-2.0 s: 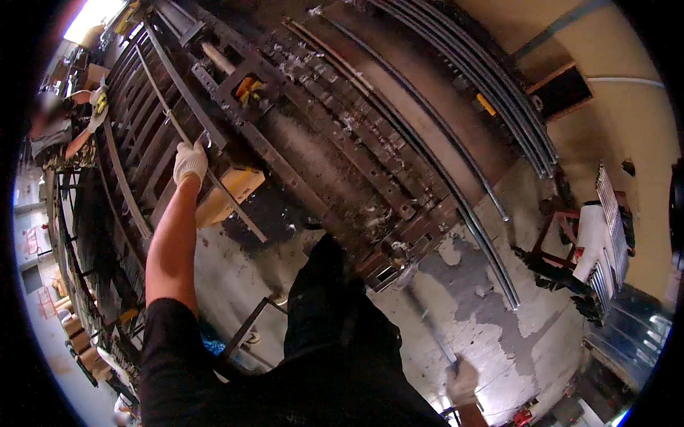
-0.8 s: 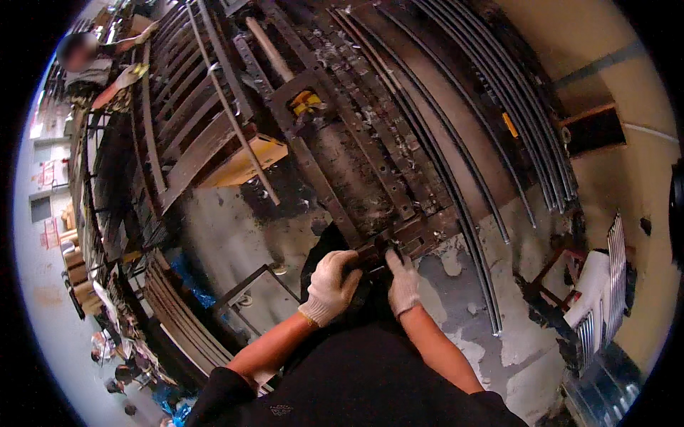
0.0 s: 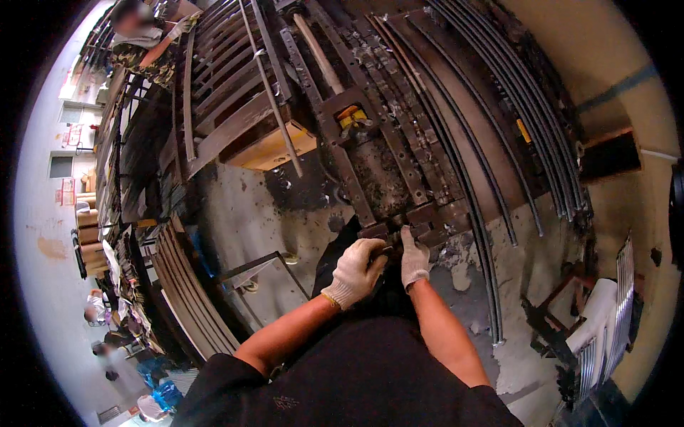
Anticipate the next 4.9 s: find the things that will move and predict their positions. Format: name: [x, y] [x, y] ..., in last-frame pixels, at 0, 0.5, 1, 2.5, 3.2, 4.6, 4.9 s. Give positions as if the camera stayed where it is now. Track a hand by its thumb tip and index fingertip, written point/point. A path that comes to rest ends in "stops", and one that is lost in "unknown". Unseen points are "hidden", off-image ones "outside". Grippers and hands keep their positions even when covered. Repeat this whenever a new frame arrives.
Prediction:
long steel rod: [451, 155] [451, 155] [451, 155] [451, 155] [451, 143] [395, 222] [400, 226]
black tube: [466, 192] [466, 192] [466, 192] [466, 192] [469, 188] [433, 331] [436, 325]
left hand: [382, 259]/[380, 243] [387, 255]/[383, 235] [389, 257]/[385, 232] [386, 255]/[398, 234] [393, 282]/[405, 256] [433, 292]/[430, 292] [432, 274]/[430, 275]
right hand: [406, 228]/[405, 238] [400, 225]/[397, 236] [403, 228]/[402, 240] [411, 239]/[398, 228] [498, 287]/[503, 283] [436, 386]/[443, 390] [443, 380]/[450, 378]

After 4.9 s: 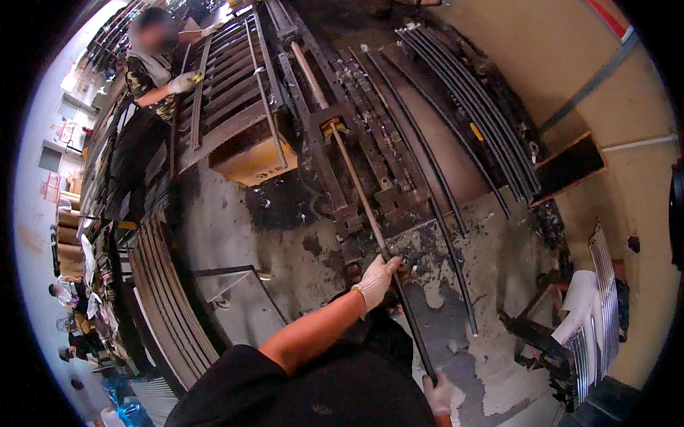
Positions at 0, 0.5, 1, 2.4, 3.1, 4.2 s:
long steel rod: [369, 213] [384, 240] [387, 241] [362, 194] [353, 175] [342, 153]
black tube: [410, 320] [418, 326] [423, 325] [406, 300] [401, 285] [402, 289]
left hand: [400, 255]/[399, 260] [403, 267]/[403, 276] [411, 279]/[407, 286] [406, 284]/[407, 284] [412, 282]/[411, 280] [409, 279]/[407, 288]
right hand: [425, 377]/[432, 377] [425, 370]/[433, 368] [431, 363]/[437, 361] [417, 349]/[425, 351] [416, 341]/[425, 342] [413, 335]/[423, 337]

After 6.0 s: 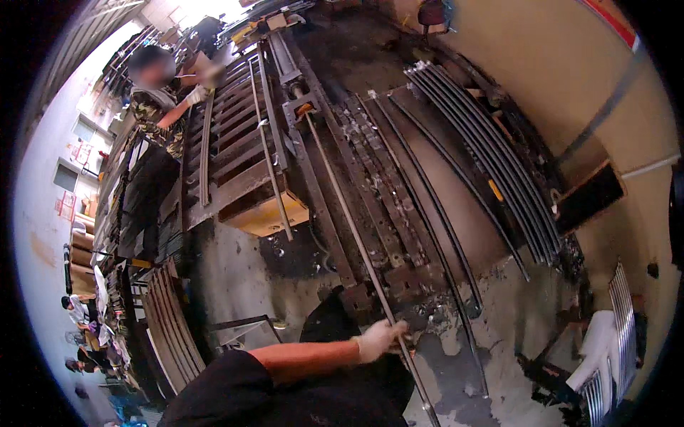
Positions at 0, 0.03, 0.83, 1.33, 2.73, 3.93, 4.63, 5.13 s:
long steel rod: [363, 251] [364, 252] [257, 146] [262, 151] [260, 161] stops
long steel rod: [433, 235] [433, 235] [433, 235] [433, 235] [444, 221] [383, 259] [381, 265] [379, 266]
black tube: [419, 384] [419, 383] [289, 237] [351, 368] [426, 204] stops
black tube: [452, 283] [452, 283] [452, 283] [452, 283] [463, 284] [427, 375] [420, 367] [421, 365]
left hand: [407, 323]/[408, 331] [408, 324]/[411, 331] [266, 147]/[262, 156] [268, 155]/[262, 161] [429, 319]/[435, 310] [427, 356]/[429, 353] [416, 346]/[411, 352] [420, 348]/[415, 355]
right hand: outside outside [296, 290]/[313, 284] [351, 397]/[362, 396] [466, 335]/[473, 335] outside outside/[439, 426] [433, 426]/[441, 424]

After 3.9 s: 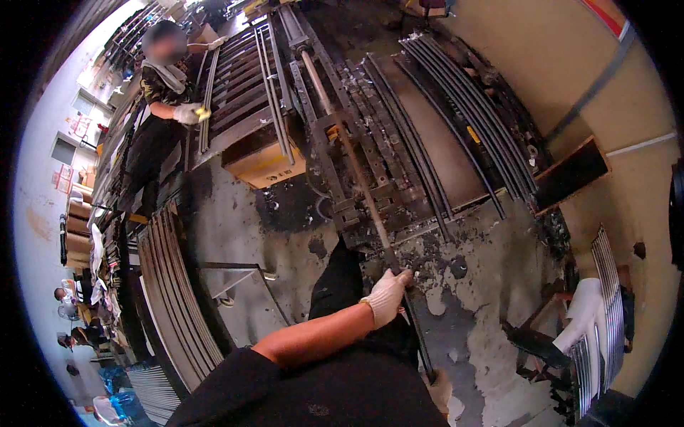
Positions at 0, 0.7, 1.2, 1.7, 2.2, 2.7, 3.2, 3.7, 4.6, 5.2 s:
long steel rod: [370, 203] [368, 210] [366, 211] [369, 207] [362, 194] [361, 188] [358, 173] [354, 167] [347, 157] [346, 157]
black tube: [411, 315] [404, 307] [405, 306] [409, 302] [403, 297] [400, 286] [400, 285] [400, 283] [395, 278] [392, 276]
left hand: [410, 272]/[411, 273] [399, 266]/[394, 276] [403, 271]/[398, 282] [408, 272]/[403, 282] [402, 267]/[396, 276] [402, 285]/[403, 281] [406, 279]/[409, 278] [400, 301]/[408, 280] [403, 286]/[401, 275] [407, 272]/[398, 275]
right hand: [422, 376]/[429, 375] [417, 369]/[425, 367] [419, 366]/[427, 366] [426, 362]/[434, 363] [413, 356]/[423, 357] [408, 339]/[417, 339] [408, 338]/[417, 337] [409, 337]/[417, 337] [404, 326]/[413, 321] [402, 327]/[413, 318]

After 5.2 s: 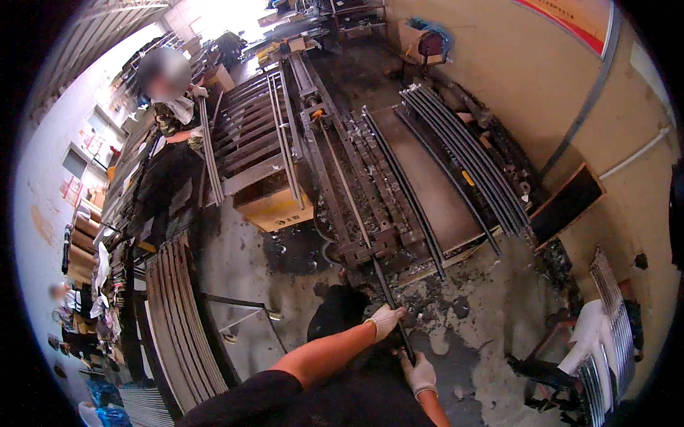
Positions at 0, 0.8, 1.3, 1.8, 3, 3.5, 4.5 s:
long steel rod: [352, 203] [356, 232] [316, 198] [274, 154] [273, 163] [276, 172] hidden
black tube: [394, 313] [409, 355] [366, 304] [287, 210] [410, 164] [415, 170] hidden
left hand: [408, 308]/[400, 311] [395, 285]/[395, 292] [343, 228]/[344, 238] [280, 153]/[274, 160] [278, 163]/[272, 166] [264, 257]/[265, 259] [293, 284]/[295, 290]
right hand: [404, 359]/[415, 352] outside [418, 418]/outside [290, 250]/[302, 249] [428, 206]/[439, 205] [432, 197]/[439, 192] [417, 209]/[431, 185]

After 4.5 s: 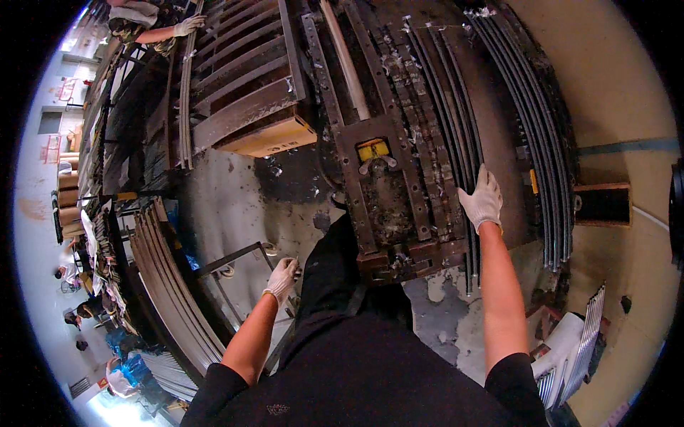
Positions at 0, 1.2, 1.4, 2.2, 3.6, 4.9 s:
bundle of black tubes: [462, 149] [411, 222] [378, 256] [472, 349] [530, 366] [524, 370]
bundle of black-wrapped steel rods: hidden hidden [581, 353] [581, 353] [581, 353] [570, 374]
left hand: [295, 260]/[298, 262] [366, 287]/[374, 258] [408, 311]/[419, 282] [513, 307]/[516, 293] [562, 379]/[568, 373] [566, 371]/[565, 365]
right hand: [460, 191]/[486, 164] [429, 325]/[447, 305] [397, 346]/[417, 330] [498, 416]/[504, 410] [553, 402]/[561, 397] [561, 407]/[563, 401]

